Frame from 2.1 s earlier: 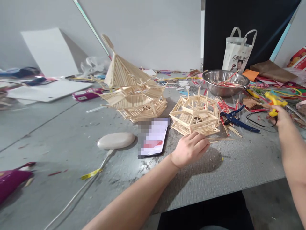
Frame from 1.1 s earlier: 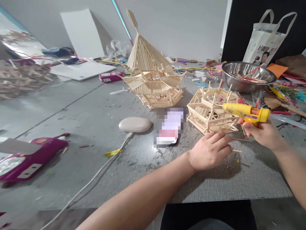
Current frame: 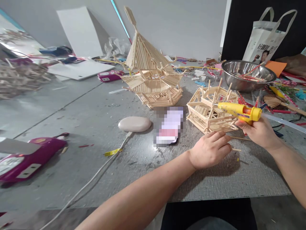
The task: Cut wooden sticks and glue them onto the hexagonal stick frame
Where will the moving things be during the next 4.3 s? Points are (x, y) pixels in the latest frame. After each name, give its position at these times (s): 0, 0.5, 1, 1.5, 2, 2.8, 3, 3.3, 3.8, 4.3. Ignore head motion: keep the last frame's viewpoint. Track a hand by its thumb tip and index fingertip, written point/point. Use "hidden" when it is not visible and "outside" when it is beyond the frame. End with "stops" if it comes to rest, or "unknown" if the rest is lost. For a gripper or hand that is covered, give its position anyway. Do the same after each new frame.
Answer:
yellow hot glue gun: (242, 112) (242, 112) (241, 112) (249, 112) (259, 112) (254, 115) stops
right hand: (234, 124)/(235, 122) (234, 124)/(236, 121) (234, 124)/(235, 121) (241, 123)/(245, 126) (251, 122)/(251, 121) (247, 125)/(250, 117) stops

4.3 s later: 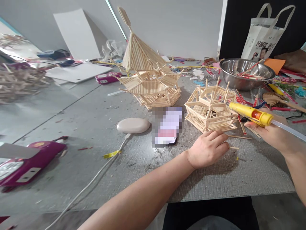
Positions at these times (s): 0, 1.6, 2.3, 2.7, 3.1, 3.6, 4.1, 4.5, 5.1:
yellow hot glue gun: (252, 114) (280, 105) (301, 110) (296, 111) (290, 112) stops
short wooden stick: (233, 148) (233, 147) (231, 144) (231, 138) (226, 114) (224, 108) (220, 104) (220, 103) (221, 102)
left hand: (228, 148)/(225, 147) (227, 148)/(225, 147) (225, 145)/(224, 144) (222, 139)/(225, 137) (217, 118)/(218, 117) (217, 111)/(217, 105) (212, 108)/(209, 98) (215, 106)/(210, 101) (214, 102)/(211, 103)
right hand: (245, 124)/(249, 118) (266, 116)/(266, 112) (302, 108)/(303, 114) unknown

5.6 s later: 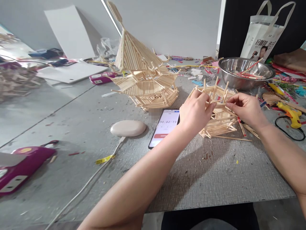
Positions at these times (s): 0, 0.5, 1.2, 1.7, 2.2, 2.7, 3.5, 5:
left hand: (213, 104)/(209, 104) (213, 103)/(209, 105) (213, 103)/(209, 104) (203, 104)/(204, 98) (193, 100)/(190, 93) (191, 101)/(191, 99) (193, 108)/(192, 96) (194, 108)/(195, 108)
right hand: (226, 105)/(227, 105) (224, 107)/(226, 98) (224, 105)/(225, 102) (229, 103)/(229, 99) (233, 103)/(232, 97) (233, 106)/(233, 96) (236, 107)/(234, 97) (233, 106)/(231, 102)

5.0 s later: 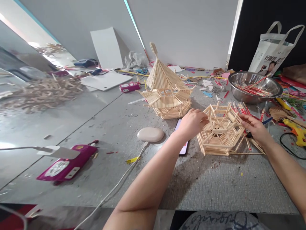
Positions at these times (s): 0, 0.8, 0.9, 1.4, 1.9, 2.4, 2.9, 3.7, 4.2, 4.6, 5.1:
stick pavilion with pointed roof: (165, 90) (165, 90) (166, 90) (167, 90) (173, 82) (177, 83) stops
left hand: (206, 121)/(207, 121) (183, 111)/(180, 117) (183, 113)/(180, 118) (185, 112)/(187, 114) (186, 95)/(185, 91) (187, 93)/(188, 88) (181, 101)/(186, 93) (182, 101)/(184, 92) (191, 108)/(184, 89) (188, 107)/(181, 87) (188, 111)/(186, 88)

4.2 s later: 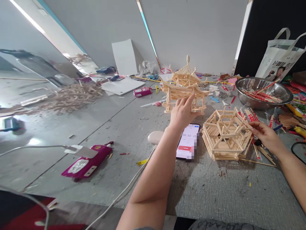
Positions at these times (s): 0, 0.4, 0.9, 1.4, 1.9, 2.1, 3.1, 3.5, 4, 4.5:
right hand: (250, 129)/(248, 125) (250, 130)/(248, 125) (250, 129)/(248, 125) (250, 129)/(248, 124) (248, 145)/(244, 137) (241, 154)/(238, 145) (239, 149)/(241, 144) (239, 150)/(239, 144) (239, 150)/(239, 143) (239, 147)/(237, 140)

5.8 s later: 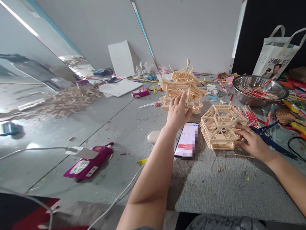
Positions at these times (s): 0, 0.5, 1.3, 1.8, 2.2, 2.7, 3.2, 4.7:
stick pavilion with pointed roof: (183, 89) (179, 91) (178, 92) (179, 91) (179, 91) (179, 92) (175, 89) (173, 97)
left hand: (189, 108)/(186, 92) (194, 107)/(198, 96) (199, 109)/(197, 96) (200, 110)/(199, 97) (200, 110)/(199, 99) (197, 115)/(198, 103) (186, 115)/(188, 104) (181, 121)/(182, 119)
right hand: (236, 143)/(234, 135) (237, 143)/(235, 134) (237, 143)/(235, 134) (237, 143)/(235, 134) (237, 143)/(235, 134) (236, 143)/(234, 135) (242, 140)/(241, 131) (249, 145)/(246, 137)

